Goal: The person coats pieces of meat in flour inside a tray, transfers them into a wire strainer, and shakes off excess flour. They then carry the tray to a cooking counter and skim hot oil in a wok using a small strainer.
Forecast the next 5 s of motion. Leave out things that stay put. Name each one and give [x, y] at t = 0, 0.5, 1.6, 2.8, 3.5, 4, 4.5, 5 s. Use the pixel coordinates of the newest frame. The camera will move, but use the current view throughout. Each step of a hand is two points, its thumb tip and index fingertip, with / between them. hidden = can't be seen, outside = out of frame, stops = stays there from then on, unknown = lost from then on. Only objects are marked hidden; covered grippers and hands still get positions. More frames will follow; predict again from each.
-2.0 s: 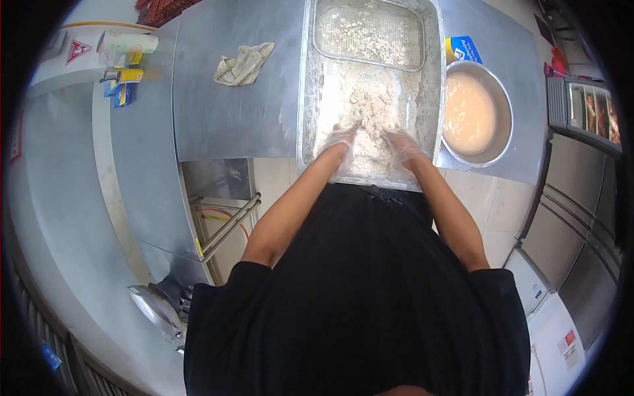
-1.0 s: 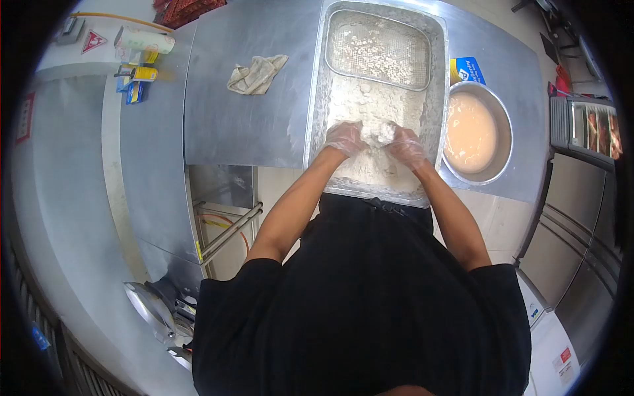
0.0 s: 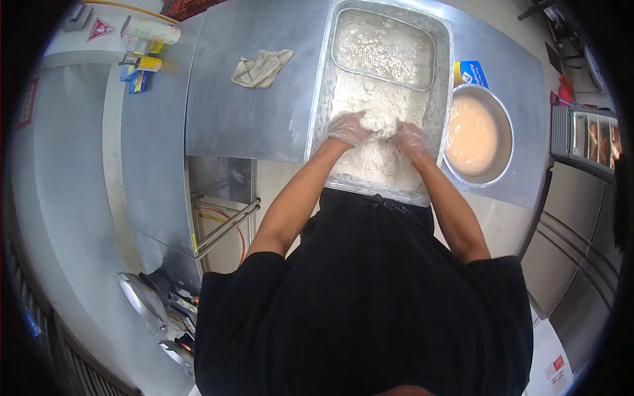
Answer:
bunch of flour-coated meat pieces: [380, 123] [380, 127] [381, 133] [378, 136] [376, 159] [381, 128] [380, 139] [386, 125]
left hand: [375, 132]/[362, 113] [383, 122]/[368, 115] [373, 122]/[370, 113] [358, 125]/[351, 121] [375, 131]/[357, 130] [376, 133]/[358, 120] [361, 133]/[357, 119] [373, 127]/[367, 118]
right hand: [400, 132]/[398, 128] [391, 131]/[392, 117] [387, 111]/[390, 105] [405, 116]/[407, 111] [386, 143]/[383, 145] [399, 136]/[399, 117] [400, 147]/[401, 135] [404, 136]/[406, 121]

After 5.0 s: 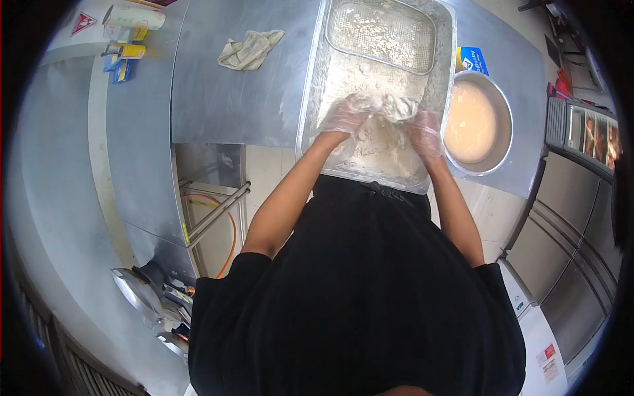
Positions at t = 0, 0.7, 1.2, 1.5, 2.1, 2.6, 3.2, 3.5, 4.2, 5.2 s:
bunch of flour-coated meat pieces: [383, 109] [378, 115] [367, 122] [372, 123] [374, 126] [367, 122] [382, 116] [380, 112] [384, 117] [384, 107]
left hand: [370, 111]/[363, 101] [357, 109]/[342, 103] [357, 84]/[355, 73] [362, 97]/[362, 89] [374, 120]/[360, 105] [359, 124]/[360, 105] [377, 114]/[362, 97] [374, 106]/[357, 91] [353, 101]/[336, 89] [378, 95]/[371, 91]
right hand: [403, 121]/[405, 105] [412, 126]/[413, 118] [371, 85]/[375, 75] [385, 94]/[392, 95] [390, 122]/[386, 112] [375, 121]/[374, 103] [397, 121]/[404, 105] [394, 119]/[396, 106] [421, 108]/[418, 98] [394, 107]/[391, 94]

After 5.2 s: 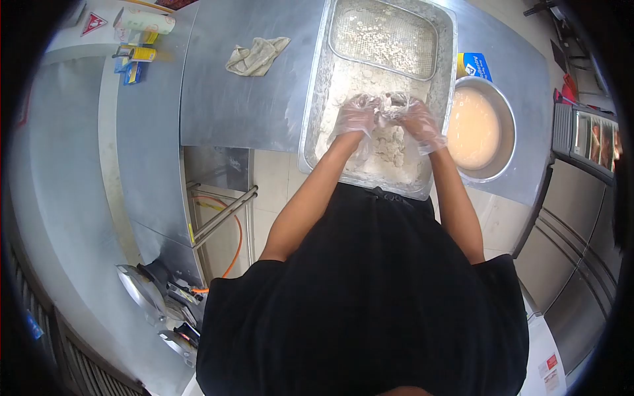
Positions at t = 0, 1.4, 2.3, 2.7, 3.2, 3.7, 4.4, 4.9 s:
bunch of flour-coated meat pieces: [384, 114] [378, 134] [367, 139] [373, 150] [381, 115] [380, 123] [376, 150] [379, 119]
left hand: [378, 102]/[371, 98] [367, 117]/[361, 111] [363, 107]/[352, 98] [368, 133]/[357, 130] [364, 122]/[347, 101] [367, 98]/[358, 96] [374, 128]/[367, 125] [371, 124]/[360, 111]
right hand: [393, 113]/[391, 101] [393, 126]/[393, 126] [378, 121]/[381, 122] [390, 145]/[391, 145] [404, 123]/[411, 103] [405, 97]/[401, 93] [396, 149]/[398, 146] [395, 131]/[399, 103]

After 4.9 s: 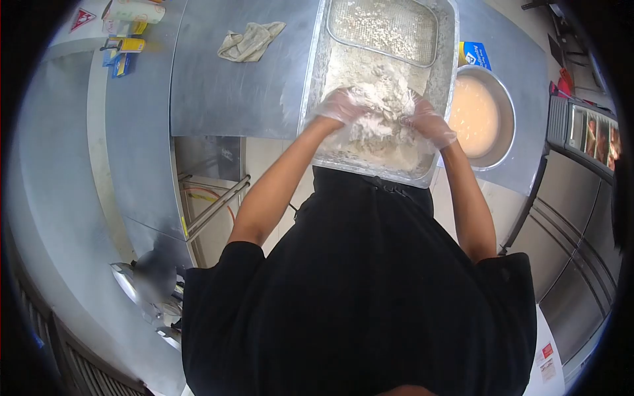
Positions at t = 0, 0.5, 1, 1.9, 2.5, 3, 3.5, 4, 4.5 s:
bunch of flour-coated meat pieces: [381, 104] [385, 109] [374, 114] [381, 112] [378, 122] [374, 141] [378, 98] [379, 110] [378, 104]
left hand: [373, 109]/[361, 96] [370, 98]/[355, 98] [364, 86]/[352, 80] [377, 97]/[371, 89] [361, 93]/[357, 85] [368, 116]/[365, 118] [370, 108]/[349, 99] [368, 109]/[360, 86] [362, 117]/[355, 97]
right hand: [398, 116]/[401, 89] [416, 101]/[413, 93] [383, 89]/[385, 87] [416, 102]/[416, 101] [388, 101]/[388, 98] [393, 123]/[390, 125] [395, 98]/[395, 91] [391, 89]/[392, 88] [400, 113]/[399, 96]

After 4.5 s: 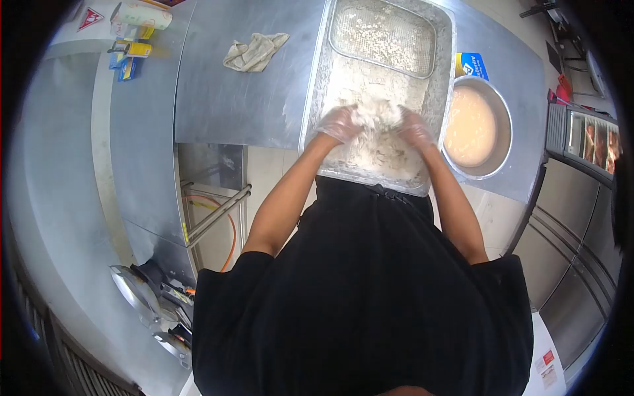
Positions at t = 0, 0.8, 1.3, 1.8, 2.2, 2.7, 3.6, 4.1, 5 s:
rectangular wire mesh strainer basket: [382, 36] [382, 36] [383, 34] [392, 27] [378, 21] [415, 11] [388, 34] stops
bunch of flour-coated meat pieces: [377, 115] [388, 128] [385, 137] [384, 136] [381, 135] [381, 137] [377, 129] [378, 135] [384, 117]
left hand: [361, 128]/[356, 108] [385, 134]/[369, 119] [379, 127]/[371, 118] [380, 129]/[373, 121] [380, 129]/[372, 118] [379, 130]/[371, 121] [365, 100]/[363, 88] [363, 122]/[354, 121] [369, 109]/[346, 97]
right hand: [399, 124]/[397, 107] [411, 108]/[406, 99] [397, 67]/[389, 68] [417, 59]/[410, 60] [420, 49]/[421, 27] [428, 46]/[441, 36] [385, 109]/[391, 111] [396, 124]/[398, 122] [408, 127]/[415, 118]

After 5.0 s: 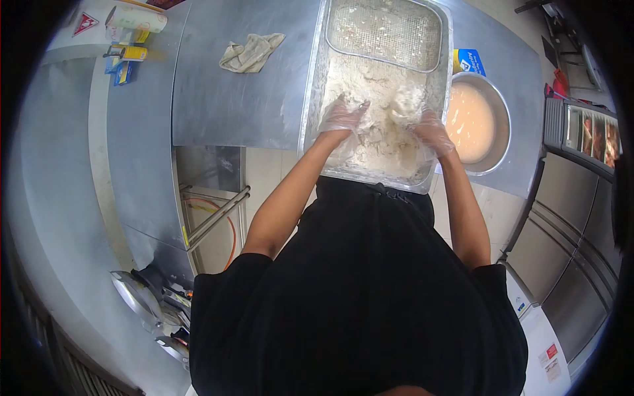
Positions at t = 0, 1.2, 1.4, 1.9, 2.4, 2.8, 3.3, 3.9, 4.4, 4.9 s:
bunch of flour-coated meat pieces: [382, 115] [373, 128] [371, 139] [379, 111] [383, 110] [384, 107] [373, 120] [370, 127] [374, 142] [380, 116]
left hand: [368, 107]/[344, 96] [356, 105]/[352, 103] [360, 127]/[360, 121] [350, 106]/[345, 105] [367, 110]/[351, 103] [369, 118]/[366, 113] [352, 96]/[347, 92] [354, 98]/[347, 94] [365, 123]/[360, 114] [363, 111]/[348, 97]
right hand: [407, 124]/[414, 115] [391, 111]/[397, 110] [382, 137]/[386, 132] [402, 121]/[405, 106] [414, 116]/[413, 98] [409, 121]/[406, 117] [385, 105]/[387, 102] [379, 93]/[383, 91] [386, 129]/[386, 132] [402, 121]/[405, 101]

